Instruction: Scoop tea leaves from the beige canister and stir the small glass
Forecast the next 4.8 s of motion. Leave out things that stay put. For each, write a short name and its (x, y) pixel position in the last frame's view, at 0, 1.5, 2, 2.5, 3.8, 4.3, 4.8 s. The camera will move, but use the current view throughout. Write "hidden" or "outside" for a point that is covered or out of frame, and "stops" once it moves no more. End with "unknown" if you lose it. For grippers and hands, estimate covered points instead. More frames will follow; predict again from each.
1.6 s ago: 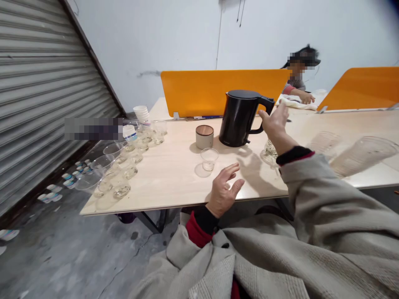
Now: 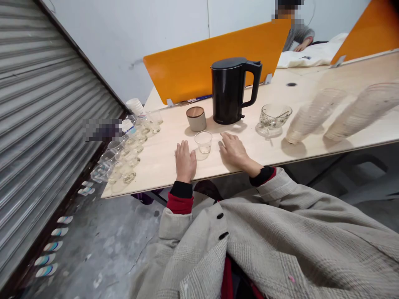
small gold long-handled spoon: (270, 136) (270, 136) (270, 136) (279, 119) hidden (275, 105) (214, 137)

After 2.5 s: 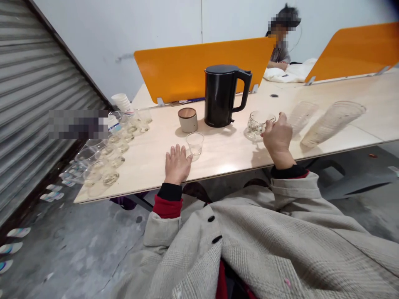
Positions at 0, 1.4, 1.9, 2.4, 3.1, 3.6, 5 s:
small gold long-handled spoon: (265, 125) hidden (263, 112) (206, 138) (200, 139) (198, 140) (264, 112)

